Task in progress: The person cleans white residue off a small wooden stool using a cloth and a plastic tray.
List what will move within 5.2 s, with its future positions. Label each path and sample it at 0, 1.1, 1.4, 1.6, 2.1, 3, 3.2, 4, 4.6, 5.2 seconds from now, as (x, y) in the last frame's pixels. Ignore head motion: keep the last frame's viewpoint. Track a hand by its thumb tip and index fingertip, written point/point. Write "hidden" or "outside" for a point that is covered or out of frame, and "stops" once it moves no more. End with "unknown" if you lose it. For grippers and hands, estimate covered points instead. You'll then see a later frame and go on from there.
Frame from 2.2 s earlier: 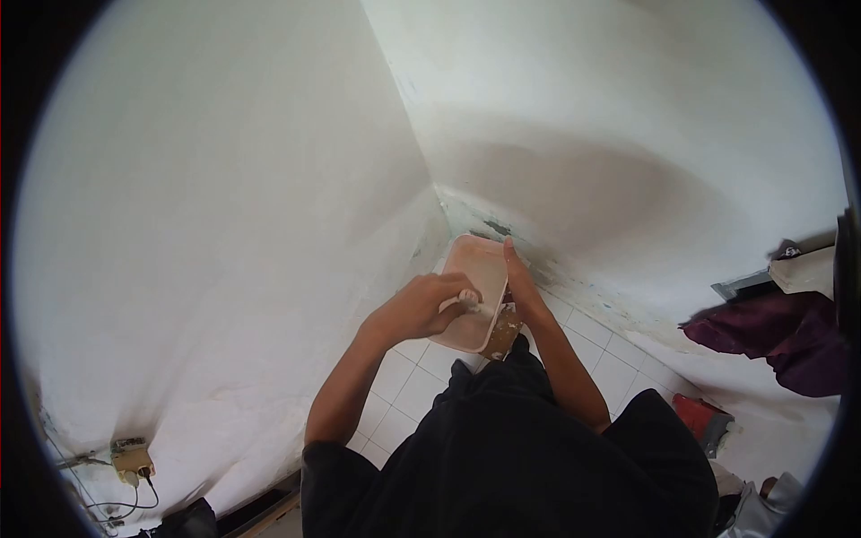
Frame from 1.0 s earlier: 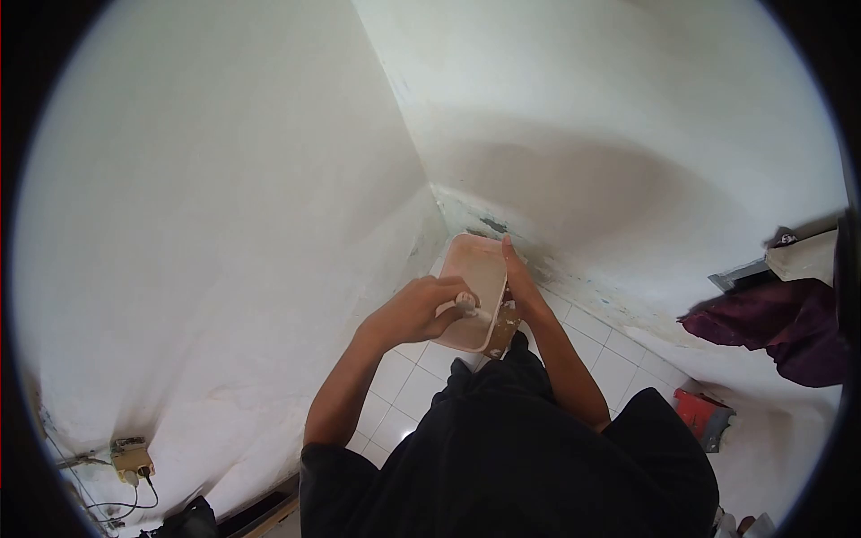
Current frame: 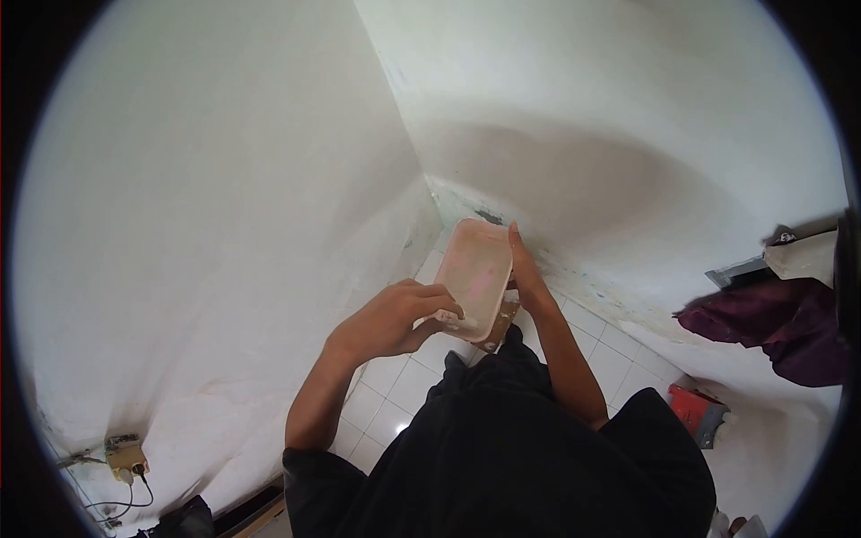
pink plastic tray: (475, 278) (478, 280) (467, 287) (460, 294) (473, 287) (455, 300) (462, 300) (459, 301) (470, 293) (456, 299)
small white-coated brush: (453, 320) (457, 327) (469, 305) (474, 277) (459, 312) (471, 272) (468, 286) (468, 299) (455, 333) (464, 293)
left hand: (443, 325)/(456, 317) (444, 330)/(461, 320) (461, 314)/(469, 307) (463, 285)/(471, 276) (442, 319)/(459, 307) (459, 281)/(473, 270) (452, 295)/(468, 284) (456, 308)/(467, 298) (440, 337)/(456, 327) (453, 304)/(464, 294)
right hand: (514, 225)/(485, 236) (520, 226)/(488, 240) (508, 230)/(478, 244) (501, 236)/(473, 250) (514, 235)/(484, 245) (499, 240)/(467, 253) (504, 240)/(474, 252) (500, 243)/(470, 254) (509, 238)/(481, 248) (497, 238)/(469, 249)

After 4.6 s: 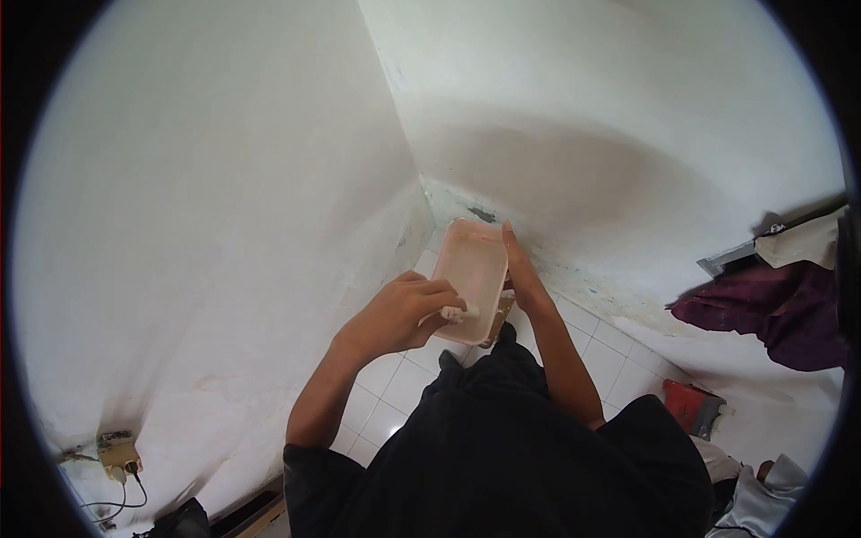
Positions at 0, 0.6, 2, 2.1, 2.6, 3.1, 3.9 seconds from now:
small white-coated brush: (457, 313) (466, 275) (472, 264) (472, 256) (451, 303) (456, 320) (463, 289)
left hand: (443, 318)/(459, 308) (455, 286)/(465, 275) (461, 275)/(472, 262) (461, 266)/(476, 253) (437, 313)/(455, 299) (444, 326)/(457, 316) (448, 296)/(463, 284)

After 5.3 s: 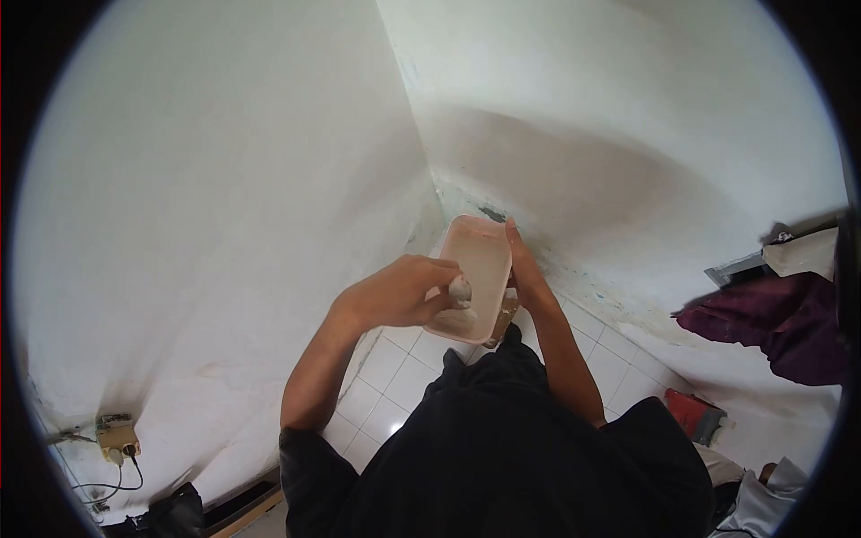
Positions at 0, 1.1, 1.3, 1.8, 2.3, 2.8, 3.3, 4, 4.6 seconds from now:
pink plastic tray: (471, 278) (466, 280) (463, 283) (462, 280) (469, 272) (469, 262) (465, 259) (468, 267) (482, 288)
small white-coated brush: (459, 289) (456, 284) (458, 277) (469, 249) (448, 280) (432, 258) (453, 257) (467, 266) (448, 298)
left hand: (444, 302)/(459, 293) (446, 299)/(461, 290) (450, 290)/(464, 281) (453, 262)/(471, 245) (436, 289)/(450, 276) (428, 261)/(431, 252) (453, 258)/(450, 250) (458, 274)/(468, 258) (440, 299)/(438, 294)
right hand: (513, 221)/(481, 235) (507, 219)/(478, 235) (503, 219)/(473, 236) (500, 218)/(468, 229) (509, 215)/(480, 227) (516, 216)/(485, 224) (514, 219)/(485, 224) (513, 221)/(484, 231) (531, 269)/(508, 266)

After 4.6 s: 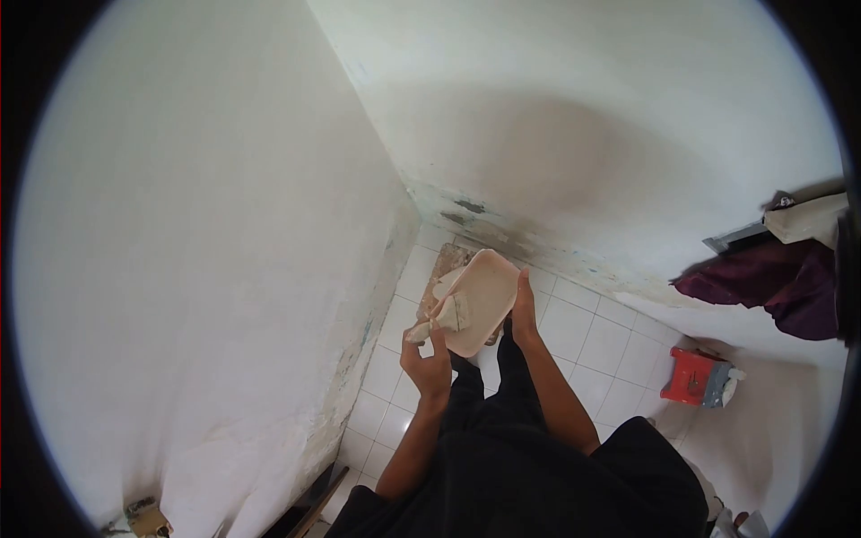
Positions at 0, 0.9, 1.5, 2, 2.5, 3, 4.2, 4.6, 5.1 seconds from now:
pink plastic tray: (476, 301) (484, 319) stops
small white-coated brush: (441, 320) (464, 315) (468, 302) (461, 304) stops
plastic bag of white powder: (445, 282) (445, 282) (445, 282) (470, 273) (469, 269) (483, 258) (499, 339) (503, 339) (499, 331)
left hand: (434, 326)/(430, 321) (452, 325)/(452, 325) (466, 320)/(446, 316) (468, 287)/(463, 279) (469, 282)/(467, 278) (480, 271)/(478, 265) (481, 325)/(487, 335) (482, 326)/(486, 334) (486, 320)/(484, 314)
right hand: (525, 271)/(499, 270) (513, 308)/(504, 307) (507, 313)/(506, 313) (508, 294)/(513, 283) (479, 282)/(474, 273) (496, 263)/(492, 259) (494, 321)/(496, 322) stops

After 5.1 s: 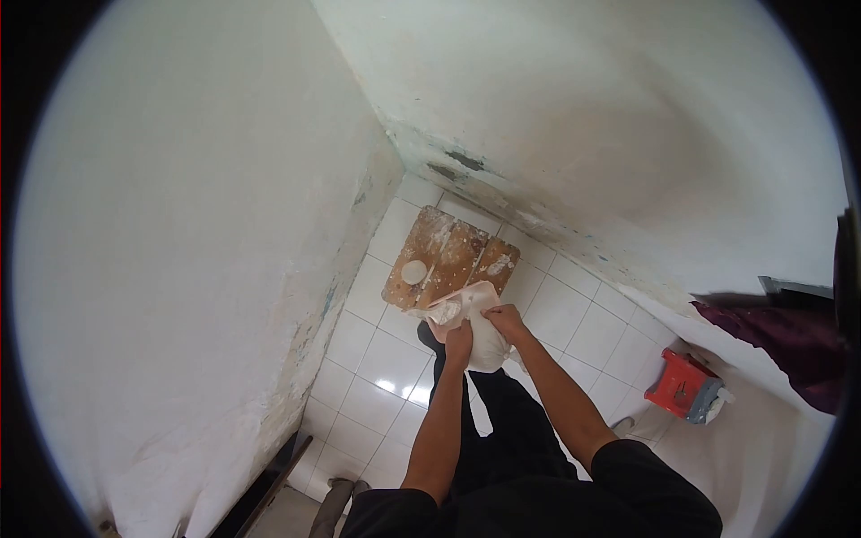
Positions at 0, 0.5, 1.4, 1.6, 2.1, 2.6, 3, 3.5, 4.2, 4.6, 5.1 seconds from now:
plastic bag of white powder: (486, 343) (486, 344) (485, 347) (485, 347) (484, 344) (484, 353) (484, 351) (484, 349) (489, 357) (497, 342) (460, 248)
left hand: (469, 322)/(467, 311) (471, 319)/(466, 309) (470, 325)/(466, 322) (467, 318)/(465, 317) (463, 323)/(468, 323) (471, 325)/(471, 327) (470, 324)/(465, 321) (469, 328)/(466, 329) (477, 353)/(480, 345) (475, 337)/(481, 331) (459, 261)/(458, 252)
right hand: (479, 312)/(483, 317) (479, 312)/(482, 314) (477, 317)/(476, 318) (475, 317)/(475, 318) (477, 312)/(478, 314) (482, 321)/(481, 323) (477, 319)/(478, 318) (480, 321)/(482, 320) (496, 350)/(495, 350) (506, 329)/(504, 328) (471, 249)/(470, 245)

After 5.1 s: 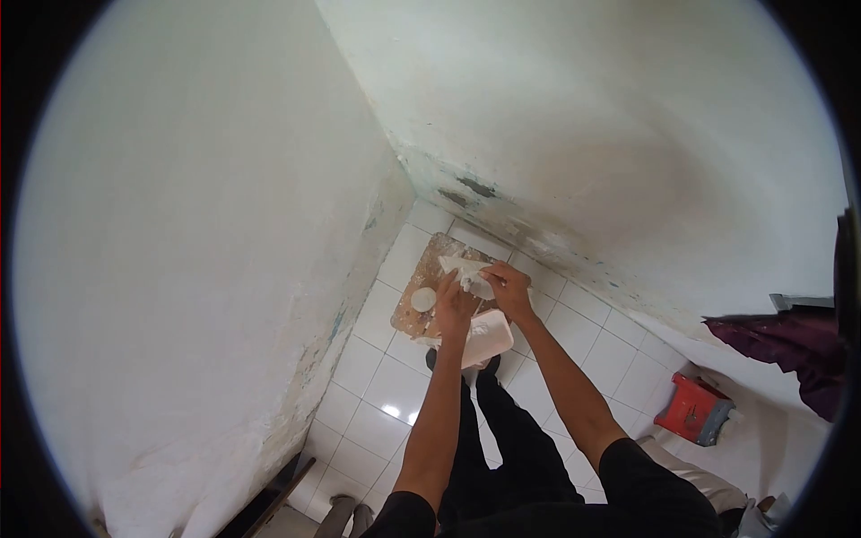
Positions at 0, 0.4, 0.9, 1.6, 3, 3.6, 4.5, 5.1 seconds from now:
pink plastic tray: (479, 339) (479, 339) (479, 339) (479, 339) (472, 361) (403, 332) (407, 259) (429, 256)
small white-coated brush: (429, 342) (429, 342) (429, 342) (429, 342) (428, 366) (309, 399) (373, 273) (262, 266)
plastic bag of white powder: (471, 276) (465, 269) (466, 267) (461, 268) (476, 352) stops
left hand: (470, 289)/(469, 279) (460, 295)/(456, 286) (463, 303)/(459, 293) (465, 303)/(462, 297) (428, 374)/(418, 366) (329, 389)/(324, 369) (388, 277)/(373, 261) (294, 261)/(287, 261)
right hand: (482, 276)/(481, 272) (474, 283)/(472, 277) (480, 294)/(477, 285) (479, 293)/(479, 289) (518, 343)/(514, 326) (485, 333)/(494, 295) (521, 247)/(497, 224) (560, 248)/(519, 224)

